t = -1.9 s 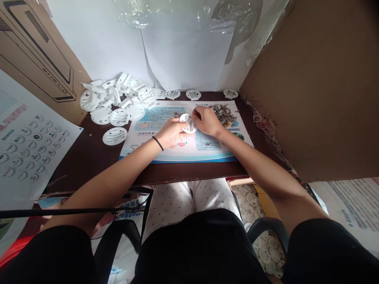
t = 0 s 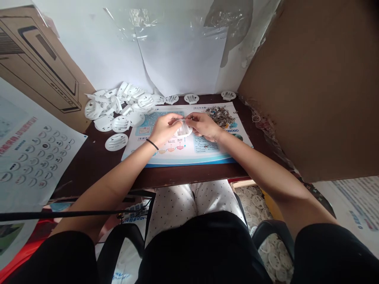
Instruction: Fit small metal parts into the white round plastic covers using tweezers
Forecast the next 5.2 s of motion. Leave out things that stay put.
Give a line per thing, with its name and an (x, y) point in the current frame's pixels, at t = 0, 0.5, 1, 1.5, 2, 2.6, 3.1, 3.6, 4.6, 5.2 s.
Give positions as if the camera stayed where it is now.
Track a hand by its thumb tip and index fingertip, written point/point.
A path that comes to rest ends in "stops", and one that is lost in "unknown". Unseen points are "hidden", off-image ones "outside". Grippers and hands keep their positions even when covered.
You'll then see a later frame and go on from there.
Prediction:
metal tweezers: hidden hidden hidden (194, 119) (194, 117) (198, 114) (203, 99) (197, 119) (193, 123) (193, 122)
left hand: (180, 123)/(183, 118) (178, 124)/(182, 126) (180, 130)/(181, 131) (180, 129)/(181, 130) (184, 125)/(182, 127) (185, 119)/(188, 120) (186, 128)/(184, 125) (180, 133)/(180, 129) stops
right hand: (185, 121)/(187, 123) (186, 121)/(189, 124) (185, 121)/(190, 126) (185, 120)/(189, 125) (186, 117)/(187, 120) (189, 113)/(191, 117) (197, 101)/(194, 104) (182, 114)/(189, 120) (181, 120)/(189, 130) (182, 120)/(189, 130)

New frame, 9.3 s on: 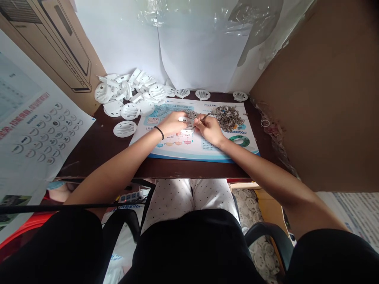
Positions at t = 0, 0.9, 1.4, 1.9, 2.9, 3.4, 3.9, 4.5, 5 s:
white round plastic cover: (187, 125) (187, 125) (187, 123) (185, 123) (189, 113) (190, 117) (188, 119) stops
left hand: (189, 125)/(190, 122) (189, 126)/(189, 123) (189, 126)/(189, 124) (190, 123)/(191, 121) (191, 115)/(187, 111) (191, 118)/(190, 113) (190, 122)/(190, 120) (189, 126)/(191, 123) (189, 125)/(189, 125)
right hand: (192, 117)/(197, 127) (191, 117)/(198, 127) (191, 119)/(198, 128) (192, 117)/(197, 127) (200, 116)/(199, 121) (199, 116)/(202, 122) (212, 95)/(199, 113) (199, 108)/(203, 121) (196, 111)/(200, 124)

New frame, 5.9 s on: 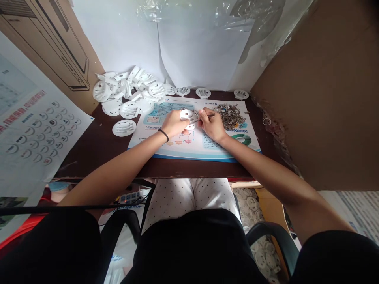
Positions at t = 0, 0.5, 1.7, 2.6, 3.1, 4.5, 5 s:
metal tweezers: (205, 117) (205, 117) (206, 118) (210, 115) (209, 116) (213, 112) (211, 109)
left hand: (189, 123)/(189, 122) (188, 123)/(190, 121) (187, 121)/(189, 121) (191, 123)/(192, 122) (192, 123)/(194, 123) (191, 115)/(192, 114) (189, 115)/(187, 112)
right hand: (199, 108)/(202, 123) (197, 109)/(202, 124) (199, 110)/(202, 123) (206, 106)/(205, 119) (205, 107)/(204, 121) (215, 100)/(206, 112) (195, 111)/(203, 111)

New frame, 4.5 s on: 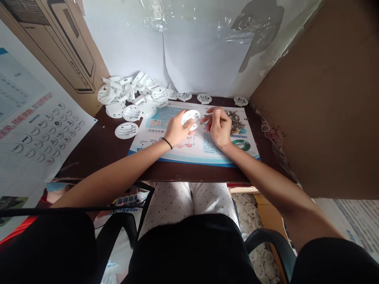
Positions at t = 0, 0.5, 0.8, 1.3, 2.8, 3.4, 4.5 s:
white round plastic cover: (191, 120) (190, 118) (201, 108) (217, 96) (184, 111) (186, 117) hidden
metal tweezers: (214, 118) (212, 114) (218, 113) (228, 108) (227, 114) hidden hidden
left hand: (192, 120)/(193, 119) (191, 119)/(189, 116) (186, 120)/(191, 106) (215, 136)/(215, 136) (179, 102)/(178, 105) (183, 106)/(182, 111) unknown
right hand: (217, 106)/(207, 117) (197, 116)/(204, 116) (208, 110)/(215, 112) (221, 100)/(226, 104) (222, 133)/(226, 125) (197, 123)/(204, 121) (206, 103)/(210, 110)

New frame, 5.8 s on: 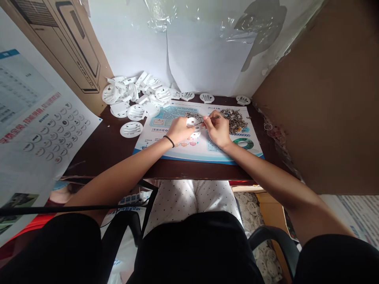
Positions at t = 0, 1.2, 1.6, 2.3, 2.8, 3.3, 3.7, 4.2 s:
right hand: (203, 114)/(208, 124) (202, 116)/(207, 126) (202, 116)/(207, 126) (202, 119)/(206, 127) (202, 117)/(206, 127) (201, 120)/(205, 128) (210, 109)/(207, 114) (206, 111)/(206, 106)

